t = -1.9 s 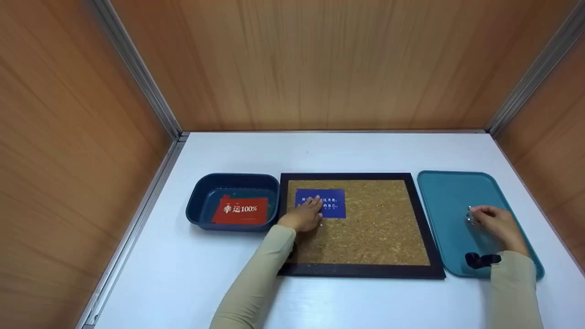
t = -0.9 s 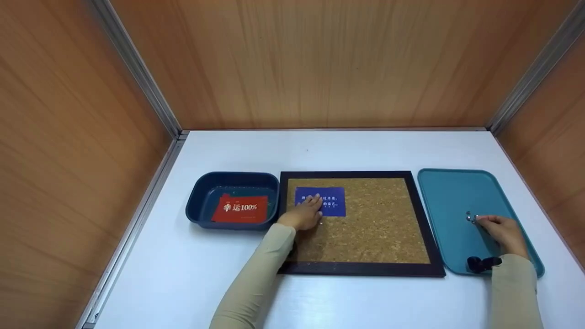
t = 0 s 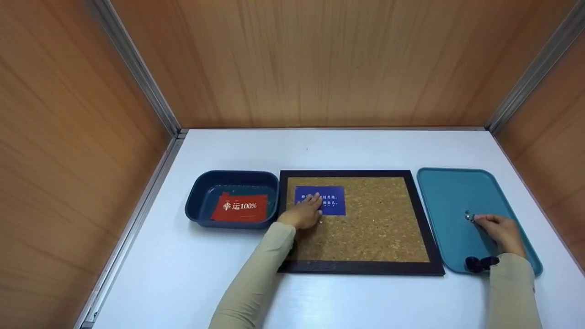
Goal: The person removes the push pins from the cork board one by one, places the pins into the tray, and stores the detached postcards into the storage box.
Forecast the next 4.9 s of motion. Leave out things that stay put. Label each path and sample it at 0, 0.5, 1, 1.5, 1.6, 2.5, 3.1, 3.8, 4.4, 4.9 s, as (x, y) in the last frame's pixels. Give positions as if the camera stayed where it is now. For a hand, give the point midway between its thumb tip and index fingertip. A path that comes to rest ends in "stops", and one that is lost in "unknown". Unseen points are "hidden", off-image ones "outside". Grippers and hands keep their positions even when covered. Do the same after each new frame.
right hand: (471, 220) (472, 219) (475, 212) (466, 193) (460, 189) (420, 180) (389, 182) (356, 187) (346, 190) (344, 190)

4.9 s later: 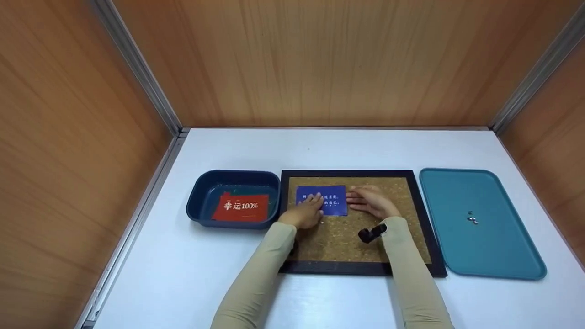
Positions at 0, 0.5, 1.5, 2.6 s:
right hand: (346, 190) (343, 191) (338, 201) (338, 201)

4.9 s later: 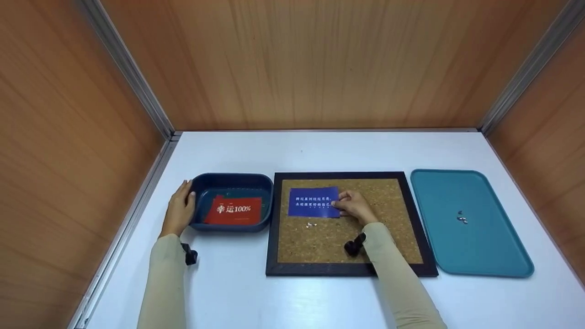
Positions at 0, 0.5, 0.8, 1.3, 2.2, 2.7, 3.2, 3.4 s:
blue postcard with white lettering: (314, 202) (314, 202) (314, 203) (315, 202) (315, 199) (311, 193) (301, 186) (294, 185)
right hand: (331, 202) (331, 202) (332, 203) (332, 202) (333, 198) (330, 193) (321, 188) (316, 187)

